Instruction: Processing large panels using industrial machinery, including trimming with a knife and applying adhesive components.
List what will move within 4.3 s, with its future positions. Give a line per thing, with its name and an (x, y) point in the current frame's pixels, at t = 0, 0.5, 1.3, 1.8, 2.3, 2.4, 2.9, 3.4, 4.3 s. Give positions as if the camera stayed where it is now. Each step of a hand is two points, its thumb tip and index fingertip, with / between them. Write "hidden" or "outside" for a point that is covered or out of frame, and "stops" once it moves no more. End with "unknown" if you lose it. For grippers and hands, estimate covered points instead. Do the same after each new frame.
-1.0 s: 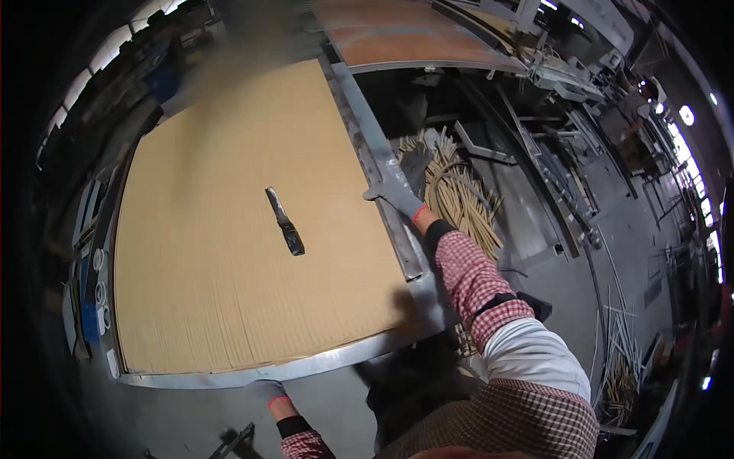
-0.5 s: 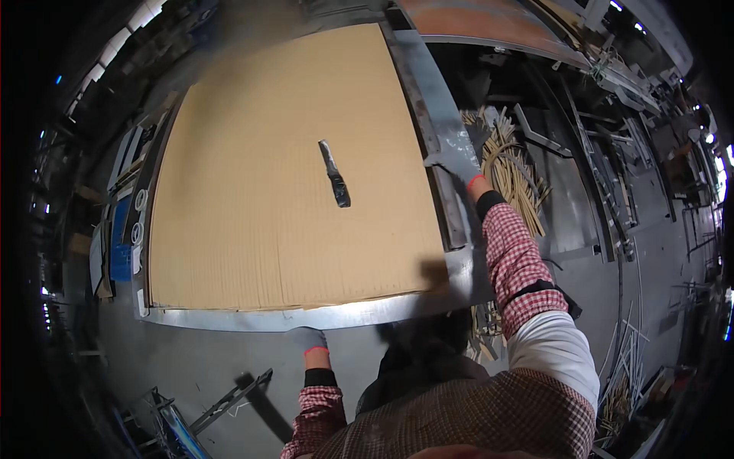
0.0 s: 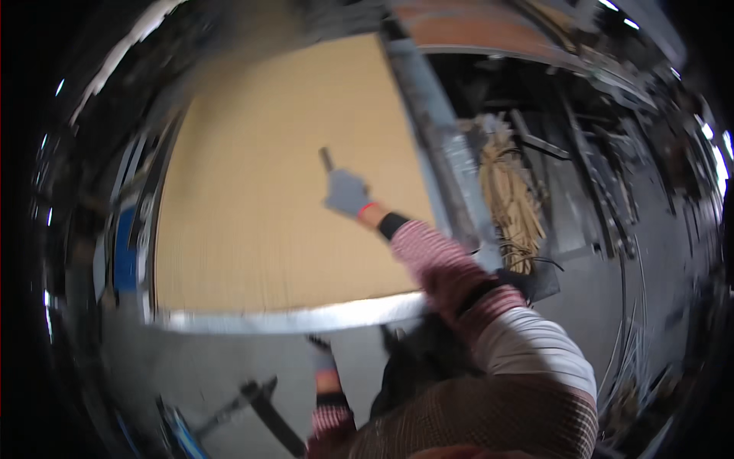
black-handled knife: (331, 170) (534, 202) (659, 240) (659, 222) (656, 207) (657, 208) (660, 207) (655, 208) (662, 214)
left hand: (287, 340)/(293, 332) (473, 348)/(469, 347) (645, 211)/(643, 201) (646, 171)/(643, 159) (646, 181)/(642, 169) (646, 180)/(642, 169) (646, 180)/(642, 170) (646, 180)/(642, 169) (648, 189)/(648, 183)
right hand: (312, 185)/(313, 147) (596, 248)/(595, 229) (672, 252)/(671, 250) (671, 228)/(671, 218) (668, 204)/(666, 196) (669, 206)/(668, 198) (672, 207)/(671, 199) (668, 203)/(665, 199) (674, 228)/(674, 228)

